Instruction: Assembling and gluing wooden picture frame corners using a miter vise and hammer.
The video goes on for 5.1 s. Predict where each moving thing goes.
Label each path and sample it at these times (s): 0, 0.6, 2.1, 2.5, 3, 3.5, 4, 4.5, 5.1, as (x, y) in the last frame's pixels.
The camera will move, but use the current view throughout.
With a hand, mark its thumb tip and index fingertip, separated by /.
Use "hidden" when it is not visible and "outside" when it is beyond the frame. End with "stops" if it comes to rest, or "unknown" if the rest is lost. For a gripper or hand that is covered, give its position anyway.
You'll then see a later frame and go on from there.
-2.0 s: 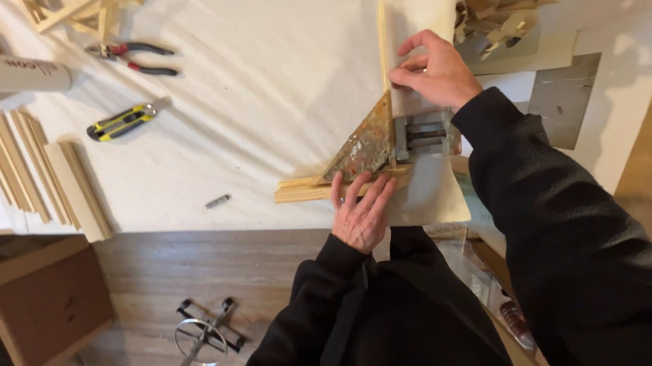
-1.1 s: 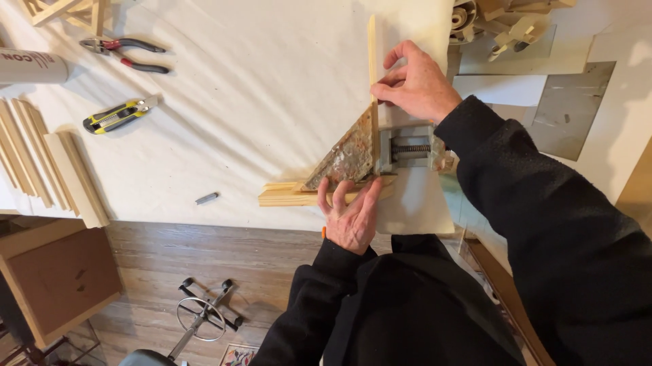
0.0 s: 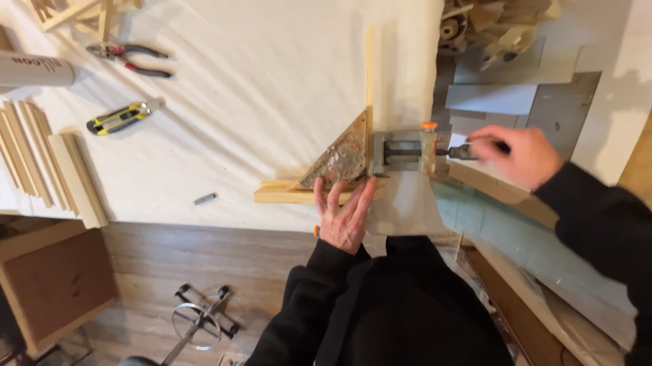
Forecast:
thick mitered wooden molding: (312, 194) (313, 193) (307, 196) (303, 198) (335, 203) (307, 203) (287, 194) (283, 201) (280, 202)
black vise screw handle: (477, 150) (477, 156) (470, 151) (458, 146) (428, 145) stops
black vise screw handle: hidden hidden hidden hidden (346, 276) (324, 278) (323, 287) stops
left hand: (363, 200)/(372, 176) (363, 203)/(372, 178) (357, 203)/(368, 178) (354, 205)/(365, 181) (321, 209)/(327, 194) (287, 211)/(296, 199) (246, 188)/(260, 182) (250, 190)/(263, 184) (251, 190)/(265, 184)
right hand: (476, 158)/(479, 147) (478, 164)/(480, 142) (464, 156)/(470, 142) (452, 158)/(464, 143) (363, 271)/(348, 265) (314, 268)/(334, 267) (286, 216)/(328, 191) (294, 218)/(320, 198) (294, 221)/(318, 202)

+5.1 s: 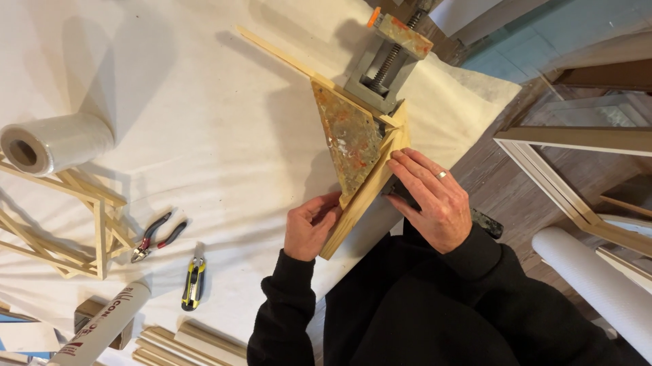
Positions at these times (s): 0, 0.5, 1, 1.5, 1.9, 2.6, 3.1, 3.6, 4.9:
thick mitered wooden molding: (365, 195) (365, 198) (370, 196) (366, 194) (370, 187) (375, 185) (367, 191) (374, 189) (365, 193)
right hand: (393, 198)/(393, 160) (393, 207)/(401, 164) (481, 215)/(478, 197) (428, 108)/(436, 98) (422, 124)/(419, 110) (425, 120)/(439, 102) (484, 120)/(485, 110) (434, 139)/(446, 123) (474, 229)/(473, 209)

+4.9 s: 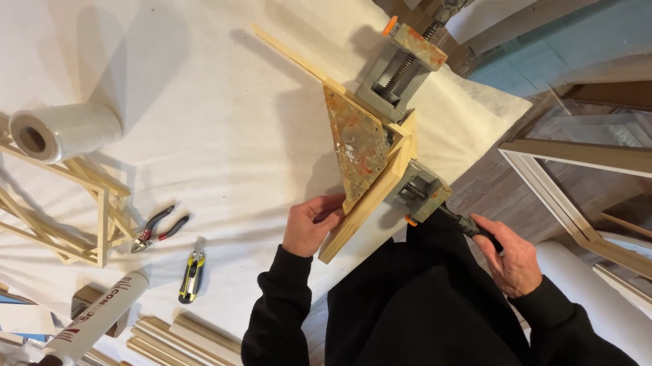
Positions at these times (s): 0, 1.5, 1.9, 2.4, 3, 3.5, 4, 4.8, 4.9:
black vise screw handle: (481, 234) (470, 231) (476, 227) (471, 224) hidden hidden hidden hidden hidden
right hand: (477, 237)/(477, 216) (469, 226)/(452, 231) (463, 236)/(469, 217) (471, 219)/(470, 204) (420, 138)/(412, 125) (416, 183)/(389, 165) (424, 186)/(391, 170) (424, 188)/(393, 170) (423, 195)/(393, 169)

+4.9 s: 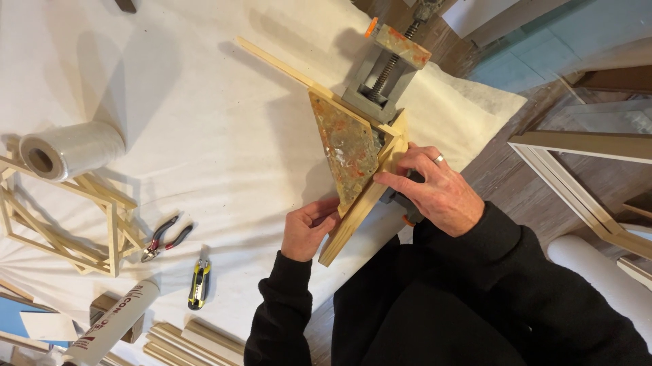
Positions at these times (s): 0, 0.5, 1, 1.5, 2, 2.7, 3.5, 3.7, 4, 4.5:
black vise screw handle: (427, 9) (427, 9) (427, 9) (427, 9) (427, 9) (427, 9) (449, 9) outside outside (454, 29)
black vise screw handle: hidden hidden hidden (475, 231) (471, 235) (474, 242) (453, 226) (454, 204) (462, 208) (464, 214)
left hand: (335, 216)/(337, 199) (336, 216)/(338, 199) (334, 218)/(336, 201) (334, 218)/(338, 201) (333, 220)/(337, 202) (332, 219)/(336, 200) (464, 204)/(468, 218) (462, 186)/(473, 200) (466, 186)/(454, 193) (326, 252)/(314, 250)
right hand: (410, 199)/(377, 176) (406, 191)/(380, 173) (401, 191)/(375, 175) (466, 233)/(476, 207) (481, 223)/(463, 232) (482, 225)/(457, 244) (459, 14)/outside (456, 3)/outside (468, 9)/outside (537, 120)/(514, 108)

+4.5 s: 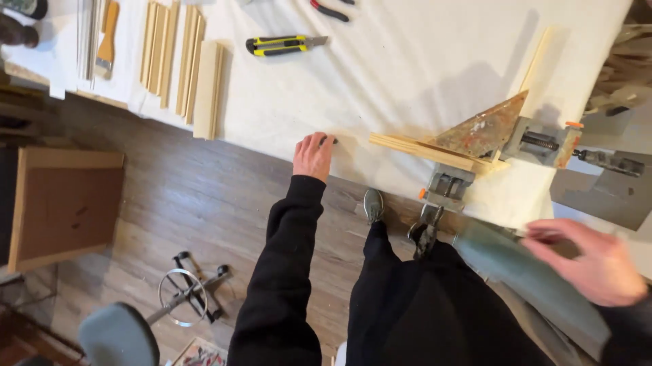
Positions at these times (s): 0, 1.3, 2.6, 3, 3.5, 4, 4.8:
gray strip of V-nails: (328, 140) (316, 267) (321, 136) stops
small metal V-nail: hidden hidden (373, 236) (371, 246) (365, 252) (372, 261) (342, 281)
left hand: (327, 149)/(329, 136) (336, 264)/(337, 262) (350, 241)/(345, 230) (351, 259)/(345, 245) (347, 261)/(337, 256) (310, 269)/(299, 268) (325, 282)/(314, 277)
right hand: (533, 248)/(535, 231) (349, 271)/(340, 256) (397, 235)/(397, 248) (394, 245)/(397, 261) (385, 251)/(393, 268) (377, 259)/(389, 276) (360, 281)/(364, 279)

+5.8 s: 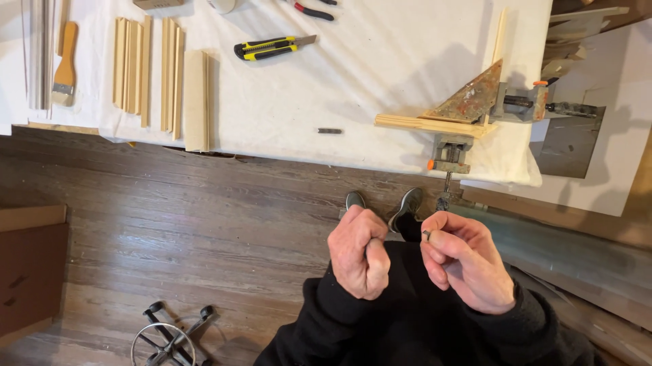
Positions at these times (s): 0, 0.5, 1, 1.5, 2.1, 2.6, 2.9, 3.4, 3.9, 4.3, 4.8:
small metal V-nail: (426, 235) (426, 243) (424, 248) (447, 253) (536, 187) hidden hidden hidden hidden hidden hidden
wooden-handled hammer: outside outside outside outside outside (575, 54) (568, 86) (558, 137) (522, 168) (513, 168) (519, 167)
left hand: (380, 236)/(381, 236) (417, 247)/(417, 233) (426, 257)/(420, 244) (441, 251)/(443, 241) (535, 190)/(531, 182) (470, 148)/(473, 137) (473, 146)/(474, 138) (469, 137)/(469, 134) stops
right hand: (434, 235)/(427, 237) (436, 240)/(430, 248) (430, 252)/(426, 254) (451, 262)/(453, 249) (539, 195)/(545, 183) (547, 39)/(559, 21) unknown

